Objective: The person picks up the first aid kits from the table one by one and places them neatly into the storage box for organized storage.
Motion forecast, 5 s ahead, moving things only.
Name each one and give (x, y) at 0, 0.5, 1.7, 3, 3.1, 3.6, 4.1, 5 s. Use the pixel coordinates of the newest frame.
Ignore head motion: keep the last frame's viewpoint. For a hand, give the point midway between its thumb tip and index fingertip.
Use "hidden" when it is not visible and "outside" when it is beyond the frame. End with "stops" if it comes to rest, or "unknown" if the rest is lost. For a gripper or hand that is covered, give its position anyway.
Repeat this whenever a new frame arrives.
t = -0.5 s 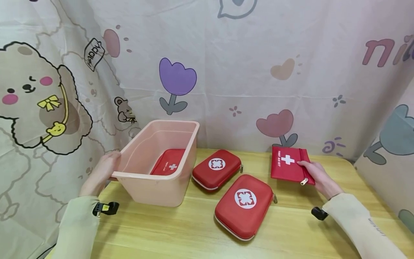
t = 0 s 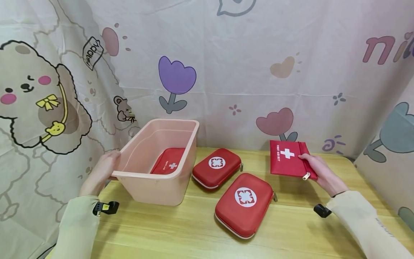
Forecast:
flat red first aid pouch: (290, 158) (287, 153) (285, 143) (266, 140) (265, 139) (260, 139) (254, 137) (238, 137)
right hand: (296, 156) (296, 150) (295, 139) (276, 136) (275, 136) (270, 136) (264, 134) (247, 132)

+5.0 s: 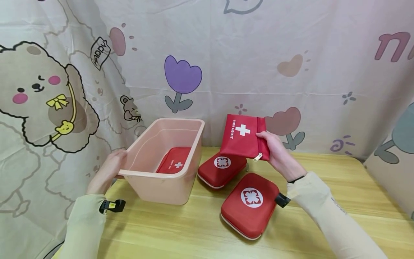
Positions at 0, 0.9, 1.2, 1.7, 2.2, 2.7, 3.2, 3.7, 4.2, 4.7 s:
flat red first aid pouch: (245, 137) (233, 137) (227, 136) (220, 136) (215, 135) (207, 134) (200, 136) (191, 138) (185, 138) (179, 138)
right hand: (254, 131) (242, 133) (237, 132) (229, 132) (223, 131) (215, 130) (206, 130) (196, 129) (189, 130) (182, 128)

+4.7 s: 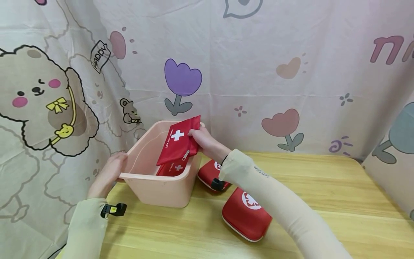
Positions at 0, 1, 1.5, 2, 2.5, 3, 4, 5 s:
flat red first aid pouch: (180, 140) (173, 138) (167, 137) (162, 140) (159, 156) (164, 156) stops
right hand: (182, 130) (175, 129) (168, 130) (161, 133) (162, 141) (164, 134) unknown

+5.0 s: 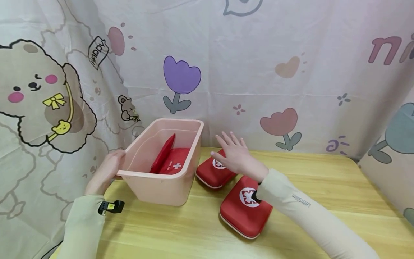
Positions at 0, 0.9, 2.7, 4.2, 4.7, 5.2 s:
red hard-shell first aid case: (248, 205) (248, 205) (259, 204) (259, 204) (257, 203) (261, 207)
right hand: (210, 146) (247, 172) (247, 186) (261, 190) (258, 191) (259, 196)

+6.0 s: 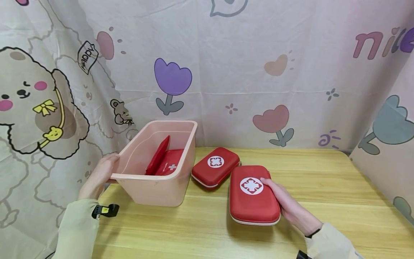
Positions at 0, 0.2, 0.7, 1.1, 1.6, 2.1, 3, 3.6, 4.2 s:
red hard-shell first aid case: (254, 194) (253, 191) (250, 183) (247, 175) (242, 167) (233, 157) (226, 148) (222, 144) (217, 138)
right hand: (256, 183) (256, 180) (255, 171) (252, 163) (249, 155) (242, 145) (236, 136) (231, 133) (227, 127)

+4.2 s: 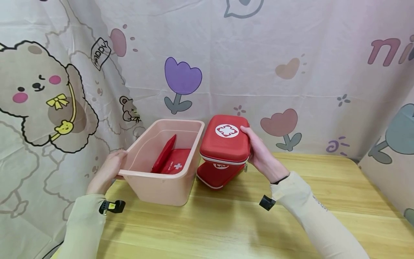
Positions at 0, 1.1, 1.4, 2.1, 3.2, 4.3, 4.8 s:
red hard-shell first aid case: (226, 139) (215, 139) (212, 139) (205, 136) (187, 133) (175, 142) (175, 145)
right hand: (236, 129) (224, 130) (222, 130) (214, 126) (193, 124) (175, 126) (172, 130)

